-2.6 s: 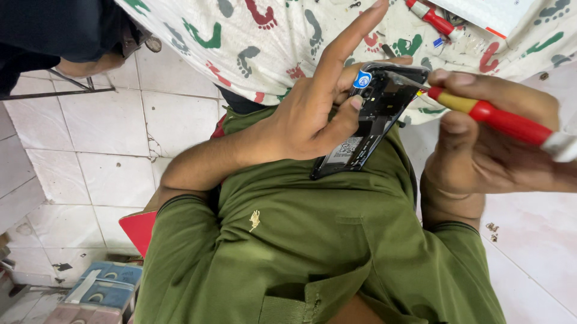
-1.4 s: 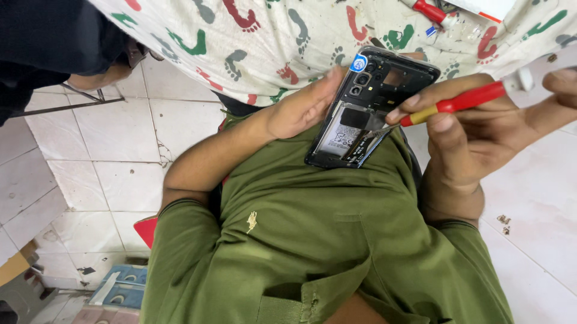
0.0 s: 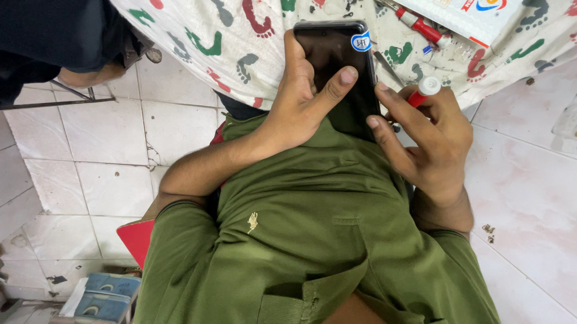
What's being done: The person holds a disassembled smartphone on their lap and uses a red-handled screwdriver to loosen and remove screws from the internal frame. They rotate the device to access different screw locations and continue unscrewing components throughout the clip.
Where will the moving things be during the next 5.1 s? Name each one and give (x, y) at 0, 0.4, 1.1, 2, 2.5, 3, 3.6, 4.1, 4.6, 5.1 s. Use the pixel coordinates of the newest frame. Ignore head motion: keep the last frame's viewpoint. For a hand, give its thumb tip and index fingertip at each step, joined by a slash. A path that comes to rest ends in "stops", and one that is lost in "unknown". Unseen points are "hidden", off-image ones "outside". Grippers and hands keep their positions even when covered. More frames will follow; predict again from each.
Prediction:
opened black smartphone: (338, 76) (348, 82) (356, 116) (324, 83) (350, 94) (348, 92) (348, 108) (341, 103) (338, 96) (337, 98)
red and yellow screwdriver: (417, 99) (417, 85) (415, 137) (457, 41) (462, 47) (419, 52) (448, 76) (474, 43) (447, 45) (470, 29)
left hand: (349, 75)/(325, 34) (351, 93)/(331, 55) (356, 52)/(381, 43) (310, 24)/(326, 13) (345, 53)/(364, 70) (342, 53)/(361, 63) (358, 53)/(379, 65) (347, 46)/(368, 61) (342, 40)/(364, 51) (337, 43)/(360, 53)
right hand: (372, 118)/(384, 92) (371, 117)/(392, 90) (384, 108)/(407, 112) (441, 53)/(454, 22) (434, 58)/(465, 25) (408, 78)/(396, 71) (397, 77)/(412, 69) (428, 53)/(437, 47) (418, 68)/(422, 54) (452, 44)/(448, 21)

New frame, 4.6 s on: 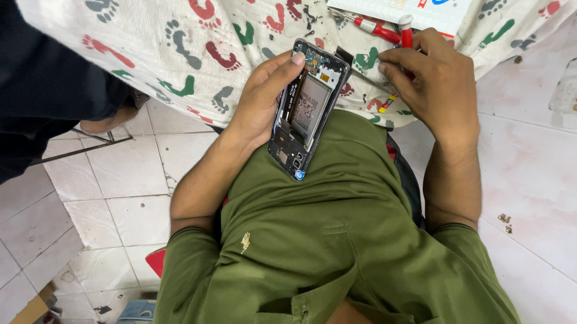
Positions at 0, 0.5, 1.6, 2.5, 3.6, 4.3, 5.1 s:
opened black smartphone: (308, 108) (308, 110) (328, 118) (319, 95) (347, 96) (339, 102) (332, 96)
red and yellow screwdriver: (407, 41) (423, 24) (416, 41) (484, 38) (426, 54) (410, 55) (433, 73)
black plastic phone cover piece: (343, 57) (343, 57) (367, 75) (397, 49) (353, 67) (348, 68) (334, 51)
left hand: (300, 57)/(325, 62) (296, 60)/(322, 65) (322, 70)/(347, 78) (298, 59)/(322, 48) (323, 96)/(338, 68) (328, 73)/(331, 64) (344, 93)/(345, 78)
right hand: (385, 67)/(385, 54) (410, 40)/(400, 20) (360, 70)/(373, 50) (428, 53)/(439, 48) (379, 83)/(401, 77) (370, 84)/(381, 59) (408, 81)/(502, 64)

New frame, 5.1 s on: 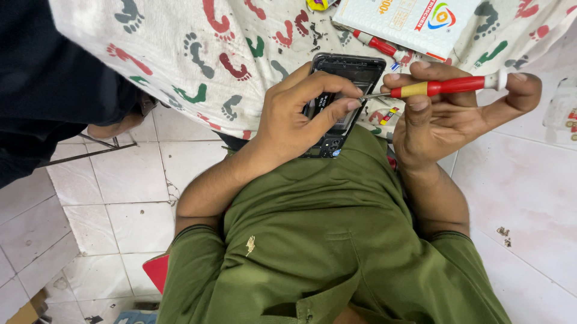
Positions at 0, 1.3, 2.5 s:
red and yellow screwdriver: (437, 87) (423, 113) (431, 94)
left hand: (351, 104)/(352, 90) (344, 95)/(348, 76) (340, 93)/(341, 67)
right hand: (414, 95)/(505, 81) (396, 109)/(476, 129) (404, 98)/(479, 102)

